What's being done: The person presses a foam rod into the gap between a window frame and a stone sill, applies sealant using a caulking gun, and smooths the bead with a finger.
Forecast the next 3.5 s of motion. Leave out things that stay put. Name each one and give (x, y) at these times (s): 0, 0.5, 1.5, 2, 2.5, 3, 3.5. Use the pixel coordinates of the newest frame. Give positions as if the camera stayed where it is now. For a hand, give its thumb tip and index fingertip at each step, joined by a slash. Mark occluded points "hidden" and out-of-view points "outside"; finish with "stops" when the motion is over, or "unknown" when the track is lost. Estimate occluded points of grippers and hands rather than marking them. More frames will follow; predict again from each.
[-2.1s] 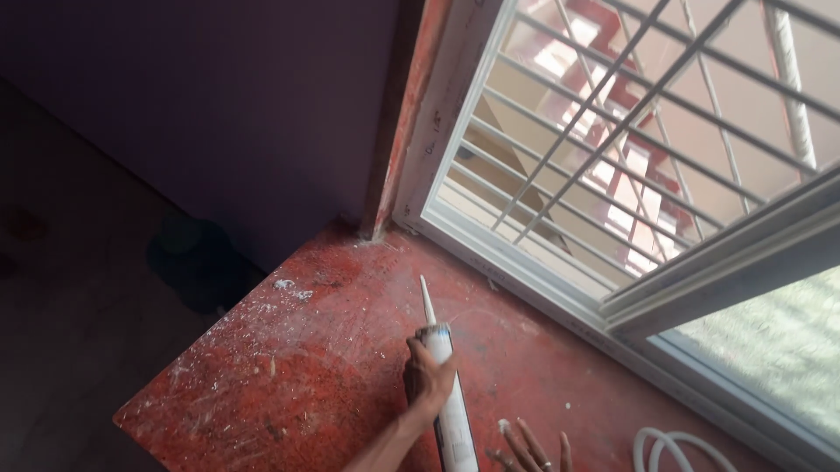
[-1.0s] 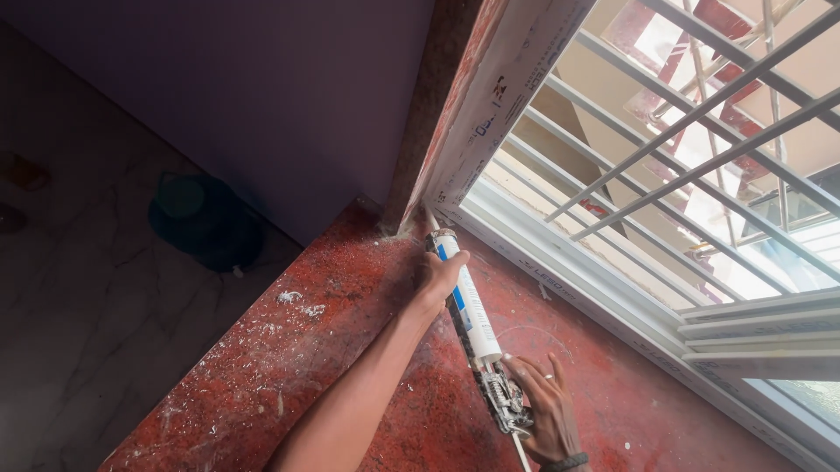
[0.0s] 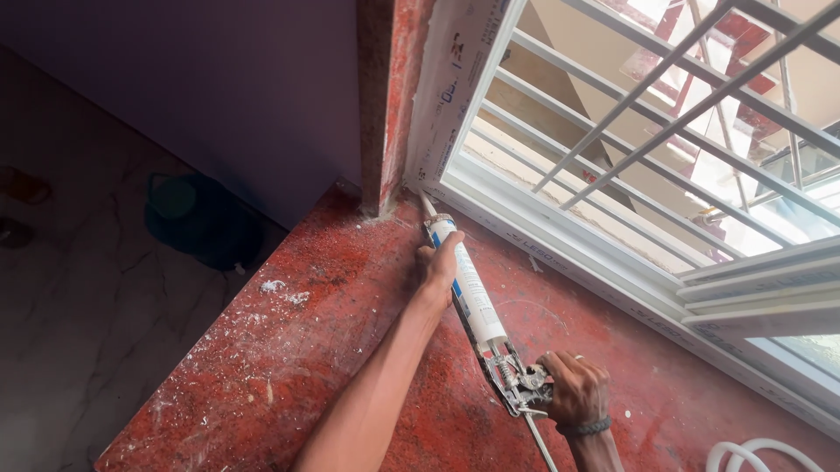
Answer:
caulking gun with white sealant cartridge: (482, 317) (534, 357) (654, 464) (673, 450) (692, 435) outside outside
small white scrap: (534, 264) (534, 264) hidden hidden (561, 347) (474, 371) (474, 371)
left hand: (461, 232)/(459, 251) (513, 269)/(509, 287) (623, 362)/(618, 381) (606, 321)/(559, 323) (569, 344)/(554, 354) (667, 398)/(653, 404) (697, 411)/(674, 416)
right hand: (534, 363)/(542, 367) (586, 417)/(610, 423) outside unknown

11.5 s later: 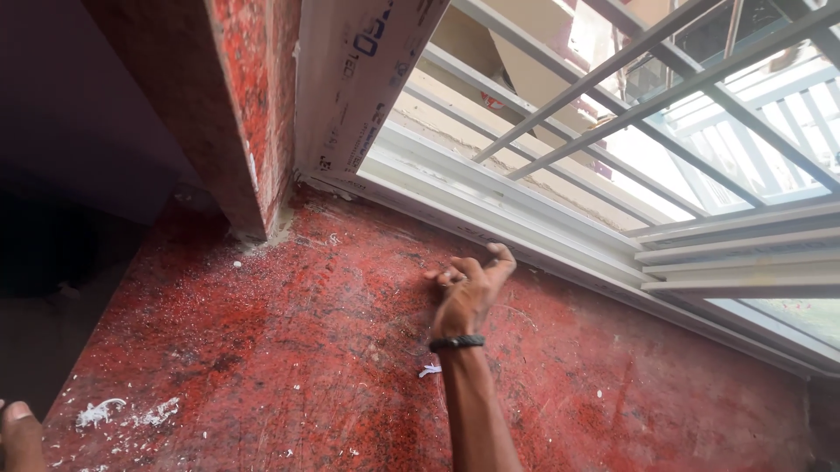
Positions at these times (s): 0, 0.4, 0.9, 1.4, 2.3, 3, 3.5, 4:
left hand: (34, 394)/(16, 392) (46, 413)/(25, 422) (82, 441)/(86, 427) (72, 434)/(62, 438) (70, 441)/(57, 442) (87, 448)/(89, 448) (90, 448)/(97, 449) (96, 446)/(98, 447)
right hand: (459, 261)/(495, 245) (412, 260)/(451, 235) (367, 250)/(400, 221) (373, 219)/(360, 221) (464, 199)/(399, 169) (491, 294)/(451, 268) (388, 323)/(394, 300) (361, 271)/(374, 252)

